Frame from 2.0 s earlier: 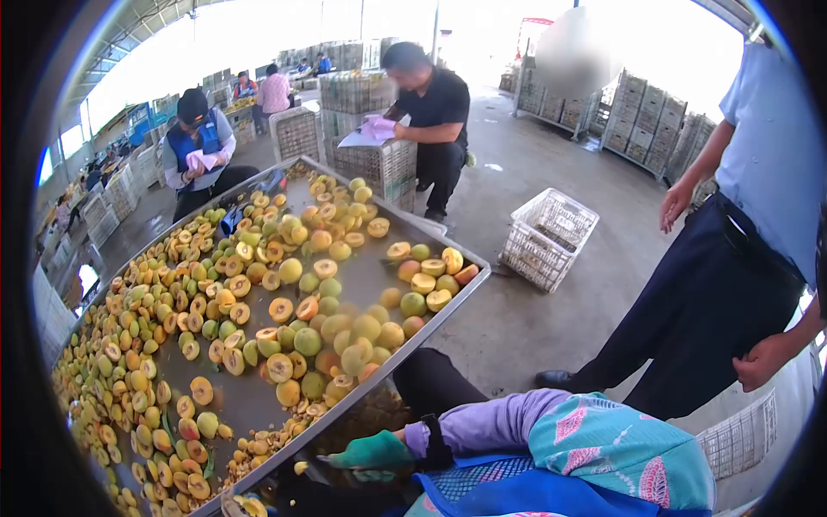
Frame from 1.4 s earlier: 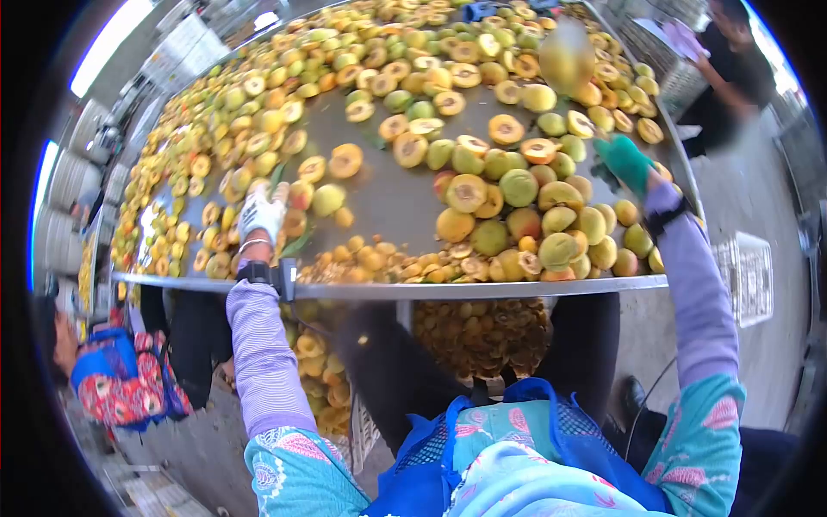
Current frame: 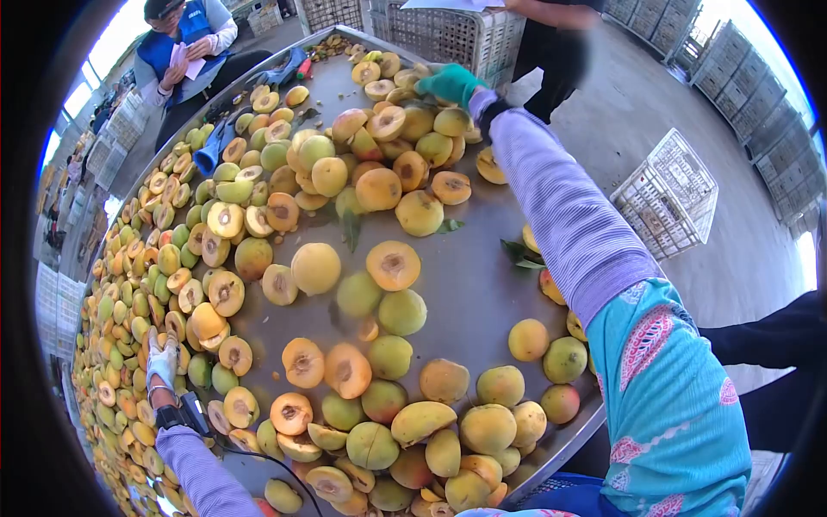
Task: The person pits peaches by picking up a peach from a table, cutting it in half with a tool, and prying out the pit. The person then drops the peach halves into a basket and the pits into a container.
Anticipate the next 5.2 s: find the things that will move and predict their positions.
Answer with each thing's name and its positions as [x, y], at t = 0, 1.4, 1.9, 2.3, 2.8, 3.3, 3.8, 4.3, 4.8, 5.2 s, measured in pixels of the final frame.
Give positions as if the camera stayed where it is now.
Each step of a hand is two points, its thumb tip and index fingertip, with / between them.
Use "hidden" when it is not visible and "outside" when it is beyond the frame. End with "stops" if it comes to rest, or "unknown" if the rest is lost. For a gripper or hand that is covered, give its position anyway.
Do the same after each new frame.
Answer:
wooden-handled pitting tool: [421, 72] [296, 369] outside outside outside outside outside outside outside outside
heap of peach halves: [394, 136] [311, 404] [324, 403] stops
left hand: [175, 339]/[157, 325] outside outside outside outside outside outside outside outside outside
right hand: [416, 80]/[415, 74] [302, 408]/[312, 370] outside outside outside outside outside unknown

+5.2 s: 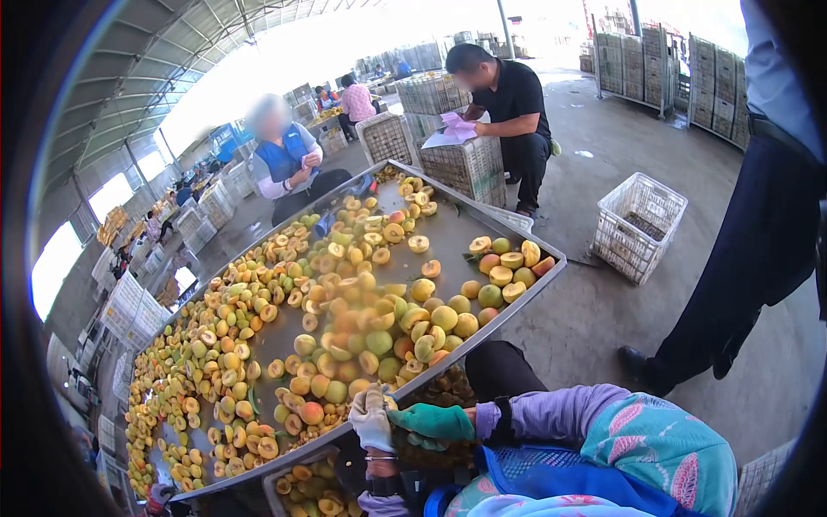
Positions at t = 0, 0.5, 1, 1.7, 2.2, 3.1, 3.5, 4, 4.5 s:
wooden-handled pitting tool: [398, 424] [399, 403] [391, 407] [381, 413] [385, 417] [386, 393] [360, 363] [363, 350] [365, 375]
yellow peach half: [386, 403] [393, 395] [407, 381] [379, 393] [390, 395] hidden hidden hidden hidden
yellow peach half: hidden hidden hidden hidden hidden [307, 401] [350, 378] [348, 362] [345, 378]
left hand: [370, 386]/[382, 392] [388, 376]/[400, 387] [405, 364]/[415, 365] [372, 378]/[387, 386] [383, 385]/[388, 377] [306, 395]/[302, 388] [334, 375]/[349, 364] [332, 357]/[342, 354] [322, 367]/[344, 361]
right hand: [388, 410]/[410, 440] [388, 402]/[397, 433] [404, 388]/[411, 414] [377, 403]/[381, 428] [389, 404]/[397, 431] [380, 398]/[388, 415] [350, 386]/[352, 362] [351, 356]/[351, 361] [363, 379]/[369, 373]

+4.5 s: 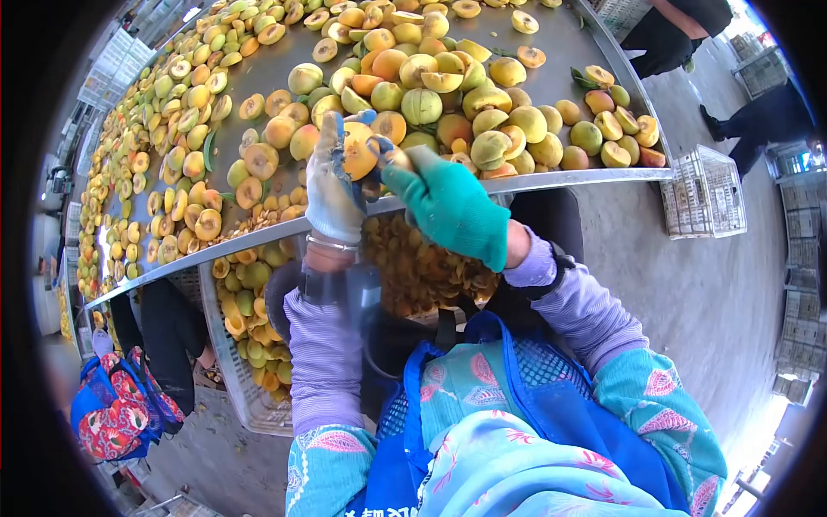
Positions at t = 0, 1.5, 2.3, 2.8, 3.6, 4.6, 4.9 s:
wooden-handled pitting tool: [395, 158] [460, 191] [418, 174] [418, 179] [414, 188] [417, 187] [421, 197]
yellow peach half: [388, 128] [394, 126] [393, 154] [395, 168] [408, 166] [407, 167] [411, 172]
left hand: [323, 121]/[366, 120] [402, 145]/[373, 134] [373, 140]/[389, 129] [399, 155]/[397, 137] [388, 133]/[407, 133] [392, 135]/[408, 139] [406, 135]/[416, 145]
right hand: [392, 166]/[400, 155] [466, 194]/[448, 222] [414, 186]/[422, 170] [414, 189]/[418, 175] [407, 194]/[404, 198] [410, 189]/[401, 216] [427, 180]/[416, 235]

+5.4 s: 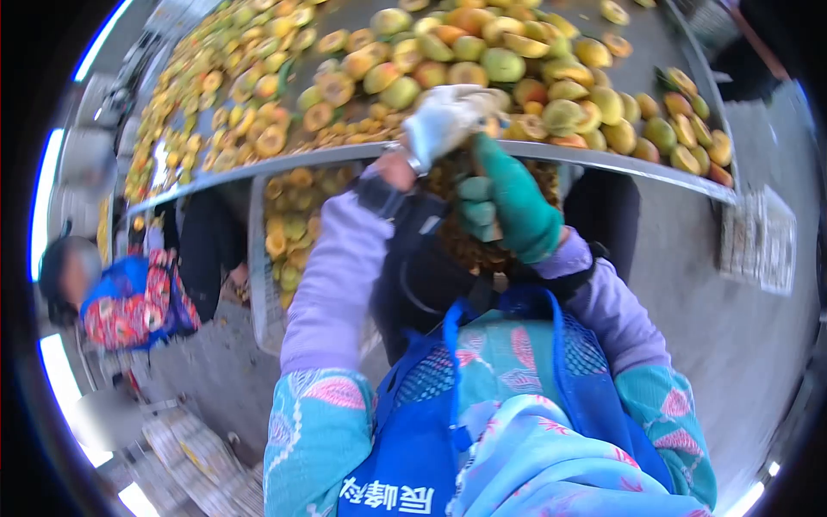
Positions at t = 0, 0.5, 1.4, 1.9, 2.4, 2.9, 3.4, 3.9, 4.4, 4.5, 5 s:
wooden-handled pitting tool: [481, 162] [424, 177] [504, 166] [447, 118] [465, 134] [470, 138] [487, 132] [490, 150] [476, 189] [480, 192] [481, 115]
yellow peach half: [488, 119] [439, 138] hidden hidden hidden hidden hidden hidden hidden hidden hidden
yellow peach half: hidden hidden [397, 82] [429, 104] [439, 123] [460, 119] [489, 108] [499, 124] [273, 233] hidden hidden
yellow peach half: hidden hidden hidden [397, 59] [397, 59] [397, 59] [397, 59] [397, 59] [397, 59] [397, 59] [388, 77]
left hand: [486, 97]/[496, 105] [410, 104]/[447, 117] [403, 77]/[381, 63] [389, 86]/[412, 75] [424, 112]/[421, 91] [440, 83]/[452, 85] [469, 71]/[485, 81] [480, 79]/[500, 97] [291, 207]/[294, 204] [305, 211]/[287, 210] [394, 81]/[388, 57]
right hand: [484, 132]/[463, 169] [442, 155]/[435, 195] [498, 142]/[477, 176] [440, 132]/[460, 127] [460, 139]/[469, 148] [466, 142]/[463, 140] [487, 116]/[465, 168] [494, 133]/[483, 174] [481, 159]/[461, 203] [479, 162]/[455, 203] [475, 127]/[473, 140]

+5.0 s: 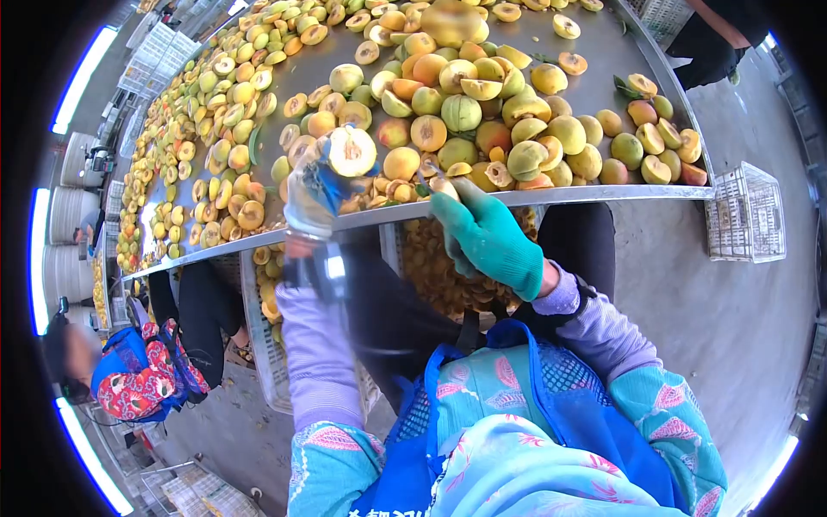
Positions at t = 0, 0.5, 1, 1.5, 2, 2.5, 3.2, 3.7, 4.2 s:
wooden-handled pitting tool: [442, 189] [426, 189] [433, 200] [445, 214] [459, 231] [437, 236] [432, 244] [382, 218] [397, 219]
yellow peach half: [350, 151] [408, 178] [429, 183] [440, 188] [456, 188] [435, 194] hidden hidden hidden
yellow peach half: hidden hidden hidden hidden hidden [292, 189] [292, 189] [357, 205] [379, 205]
left hand: [356, 159]/[347, 131] [379, 156]/[400, 147] [404, 152]/[424, 154] [437, 160]/[449, 167] [449, 157]/[472, 178] [420, 165]/[449, 178] [288, 192]/[271, 197] [339, 197]/[345, 180] [342, 183]/[380, 172]
right hand: [437, 206]/[438, 212] [418, 202]/[434, 199] [421, 214]/[425, 215] [441, 208]/[430, 252] [457, 204]/[448, 247] [448, 219]/[444, 262] [430, 240]/[428, 268] [380, 236]/[390, 219] [395, 238]/[394, 227]

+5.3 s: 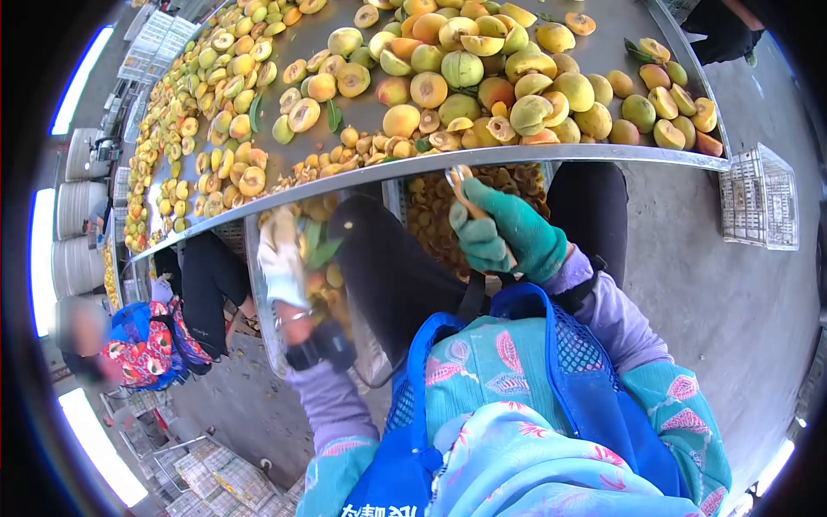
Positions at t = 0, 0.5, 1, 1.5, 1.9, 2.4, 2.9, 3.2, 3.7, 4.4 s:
wooden-handled pitting tool: [470, 203] [464, 152] [433, 158] [437, 159] [446, 159] [442, 196] [477, 123] [490, 95] [501, 98] [479, 77]
yellow peach half: hidden [394, 110] [420, 147] [432, 142] [456, 137] [363, 166] hidden hidden hidden hidden
yellow peach half: hidden hidden hidden hidden hidden hidden hidden hidden [331, 97] [417, 81]
left hand: [300, 215]/[285, 208] [395, 94]/[406, 95] [388, 112]/[420, 116] [400, 125]/[404, 117] [437, 90]/[457, 114] [339, 135]/[369, 136] unknown
right hand: [473, 180]/[462, 217] [461, 164]/[454, 186] [430, 172]/[434, 165] [431, 173]/[421, 193] [449, 148]/[436, 198] [456, 167]/[454, 216] unknown

